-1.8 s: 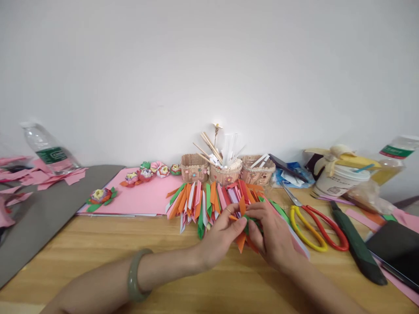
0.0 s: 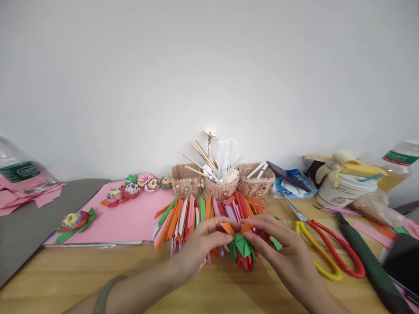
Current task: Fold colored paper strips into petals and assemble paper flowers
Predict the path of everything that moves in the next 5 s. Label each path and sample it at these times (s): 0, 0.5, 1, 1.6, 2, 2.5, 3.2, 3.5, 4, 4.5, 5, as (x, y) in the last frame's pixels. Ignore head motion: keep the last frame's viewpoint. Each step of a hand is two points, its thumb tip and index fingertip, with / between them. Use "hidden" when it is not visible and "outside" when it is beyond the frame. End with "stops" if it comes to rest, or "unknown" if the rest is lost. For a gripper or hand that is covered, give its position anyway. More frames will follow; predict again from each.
orange, green and red paper flower: (241, 246) (240, 247) (240, 254) (236, 272) (240, 262) (236, 259) (233, 257) (236, 255) (234, 235) (229, 235) (229, 235)
left hand: (236, 236)/(241, 229) (237, 238)/(248, 237) (242, 248)/(241, 245) (240, 245)/(238, 243) (237, 241)/(239, 236) (232, 237)/(231, 237) (227, 240)/(230, 246) (239, 233)/(240, 228) (234, 227)/(236, 231) (224, 217)/(224, 223) (222, 215)/(221, 220)
right hand: (246, 233)/(240, 228) (251, 240)/(240, 230) (248, 244)/(248, 245) (241, 244)/(244, 251) (249, 242)/(246, 243) (241, 242)/(238, 240) (243, 243)/(239, 246) (252, 242)/(242, 241) (240, 234)/(245, 252) (233, 240)/(242, 257) (236, 244)/(248, 264)

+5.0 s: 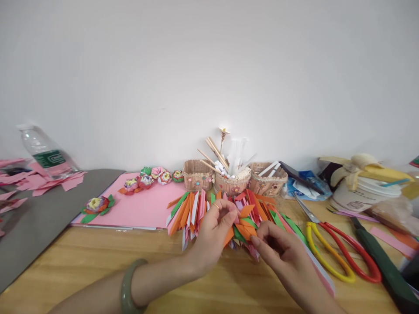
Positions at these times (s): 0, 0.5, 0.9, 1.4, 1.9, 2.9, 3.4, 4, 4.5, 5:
orange, green and red paper flower: (243, 228) (251, 240) (255, 245) (256, 244) (258, 242) (260, 242) (256, 255) (250, 252) (252, 260) (245, 253)
left hand: (237, 208)/(235, 213) (256, 224)/(246, 228) (254, 234)/(257, 226) (253, 234)/(262, 231) (249, 233)/(260, 224) (250, 239)/(265, 237) (253, 246)/(254, 239) (259, 235)/(247, 230) (258, 238)/(247, 232) (243, 232)/(248, 235)
right hand: (250, 236)/(261, 257) (254, 227)/(248, 220) (257, 234)/(249, 225) (258, 231)/(254, 226) (262, 229)/(259, 224) (267, 231)/(264, 226) (255, 234)/(262, 240) (253, 235)/(250, 242) (249, 235)/(254, 240) (252, 236)/(247, 238)

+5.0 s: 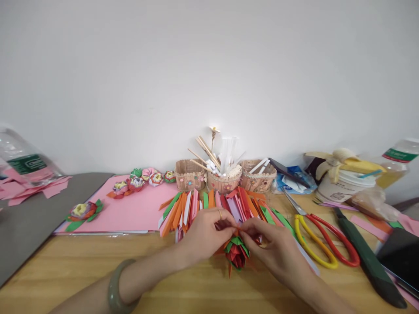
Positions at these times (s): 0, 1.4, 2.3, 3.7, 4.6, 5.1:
orange, green and red paper flower: (236, 249) (239, 235) (235, 228) (242, 236) (249, 235) (244, 259)
left hand: (234, 229)/(239, 232) (239, 219)/(236, 222) (227, 212)/(228, 218) (241, 225)/(246, 218) (236, 230)/(252, 220) (246, 238)/(245, 235)
right hand: (243, 232)/(238, 235) (253, 225)/(246, 222) (244, 228)/(247, 240) (251, 228)/(242, 216) (255, 225)/(256, 223) (244, 237)/(255, 241)

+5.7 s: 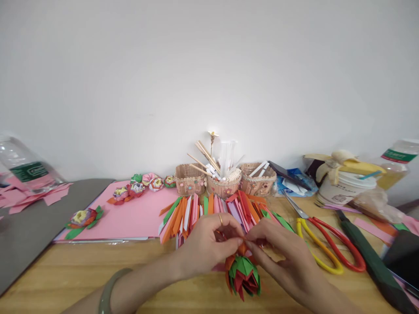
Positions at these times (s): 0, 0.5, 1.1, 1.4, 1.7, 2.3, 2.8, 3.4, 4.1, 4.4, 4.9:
orange, green and red paper flower: (242, 270) (242, 259) (240, 268) (239, 260) (241, 259) (240, 256) (241, 247) (239, 236) (236, 232) (240, 241) (245, 240)
left hand: (242, 241)/(244, 242) (244, 239)/(242, 234) (244, 243)/(241, 238) (242, 236)/(241, 236) (237, 234)/(238, 235) (241, 237)/(234, 237) (244, 226)/(238, 231) (230, 223)/(234, 228) (226, 211)/(224, 217) (236, 215)/(232, 224) (234, 215)/(241, 227)
right hand: (249, 245)/(246, 248) (245, 239)/(244, 246) (246, 243)/(249, 252) (245, 239)/(246, 247) (247, 239)/(243, 240) (246, 238)/(245, 243) (256, 231)/(251, 233) (246, 233)/(253, 249) (254, 224)/(263, 244) (249, 221)/(244, 223) (253, 228)/(252, 235)

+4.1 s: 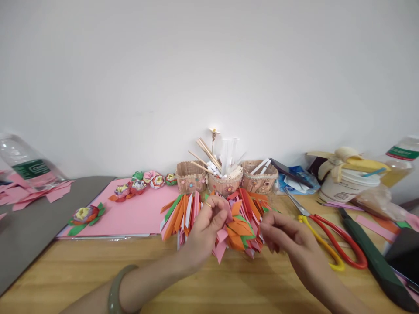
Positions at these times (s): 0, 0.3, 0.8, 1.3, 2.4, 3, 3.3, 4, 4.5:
orange, green and red paper flower: (238, 229) (242, 238) (247, 237) (250, 241) (249, 242) (249, 250) (249, 252) (245, 261) (242, 261)
left hand: (228, 208)/(226, 215) (238, 212)/(233, 221) (236, 212)/(242, 225) (243, 231)/(251, 223) (244, 234)/(247, 235) (247, 237)/(244, 235) (248, 239)/(244, 237) (253, 238)/(240, 234) (247, 241)/(243, 237)
right hand: (256, 221)/(265, 241) (251, 218)/(246, 220) (255, 225)/(254, 232) (255, 227)/(249, 218) (253, 234)/(253, 232) (251, 240)/(256, 243) (251, 240)/(256, 242) (250, 235)/(254, 244) (247, 238)/(249, 245)

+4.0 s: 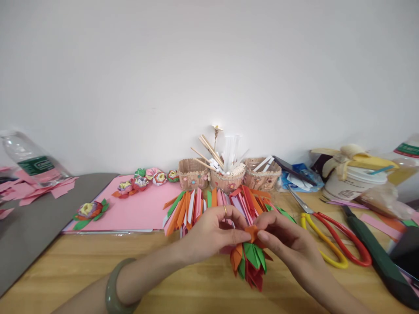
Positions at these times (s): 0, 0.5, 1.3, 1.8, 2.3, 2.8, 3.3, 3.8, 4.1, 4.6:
orange, green and red paper flower: (249, 256) (245, 257) (241, 248) (240, 250) (239, 247) (243, 225) (241, 223) (242, 223) (242, 221) (246, 230)
left hand: (257, 234)/(244, 230) (250, 237)/(246, 233) (241, 230)/(239, 229) (241, 233)/(237, 231) (245, 226)/(246, 228) (239, 218)/(244, 224) (235, 212)/(237, 219) (234, 208)/(234, 215) (233, 204)/(234, 210) (243, 216)/(242, 215)
right hand: (254, 231)/(257, 240) (251, 234)/(252, 242) (248, 231)/(246, 238) (246, 235)/(245, 244) (253, 235)/(247, 235) (248, 227)/(254, 243) (249, 229)/(257, 243) (253, 233)/(259, 247) (265, 221)/(269, 235) (256, 221)/(251, 222)

